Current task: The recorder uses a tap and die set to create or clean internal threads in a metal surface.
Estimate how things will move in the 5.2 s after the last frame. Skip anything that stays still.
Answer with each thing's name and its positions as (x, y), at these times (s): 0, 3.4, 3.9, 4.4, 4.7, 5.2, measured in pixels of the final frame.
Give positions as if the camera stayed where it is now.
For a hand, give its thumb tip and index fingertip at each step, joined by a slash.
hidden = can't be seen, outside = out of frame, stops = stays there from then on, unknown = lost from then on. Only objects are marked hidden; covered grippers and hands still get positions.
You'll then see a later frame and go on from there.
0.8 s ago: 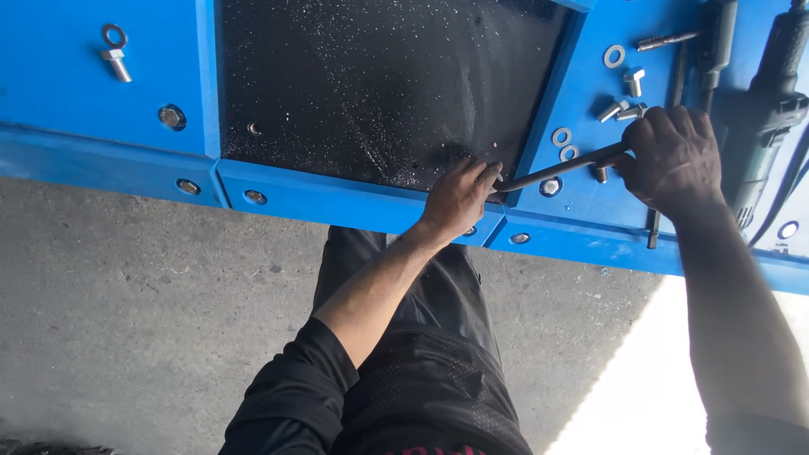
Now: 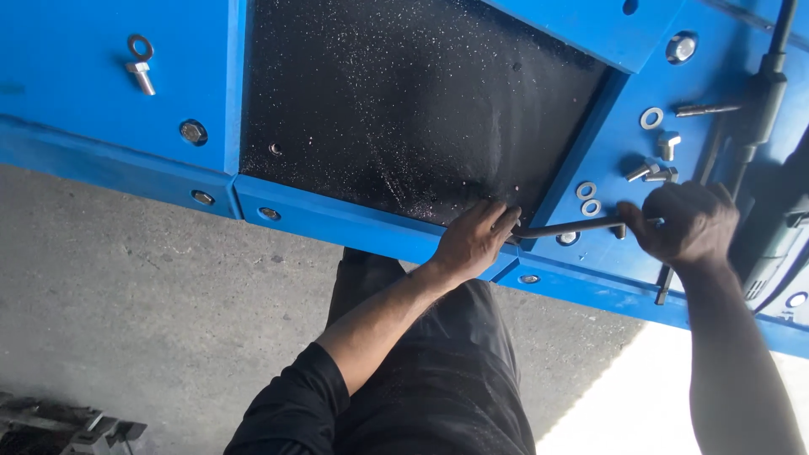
L-shaped socket wrench: (588, 225) hidden (501, 219) (532, 237) (574, 201) (516, 177)

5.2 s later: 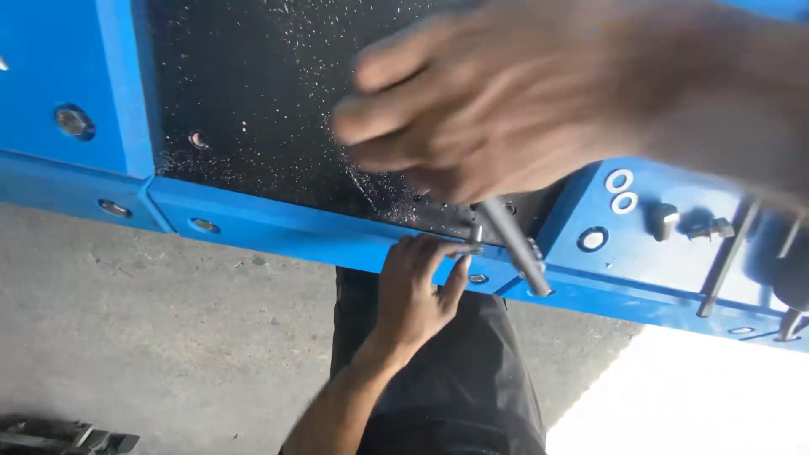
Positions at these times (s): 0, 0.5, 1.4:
L-shaped socket wrench: (503, 227) (775, 236) outside
silver hex bolt: (477, 236) (472, 251) outside
left hand: (467, 261)/(463, 248) (468, 261)/(461, 242) outside
right hand: (558, 63)/(496, 56) outside (765, 354)/outside

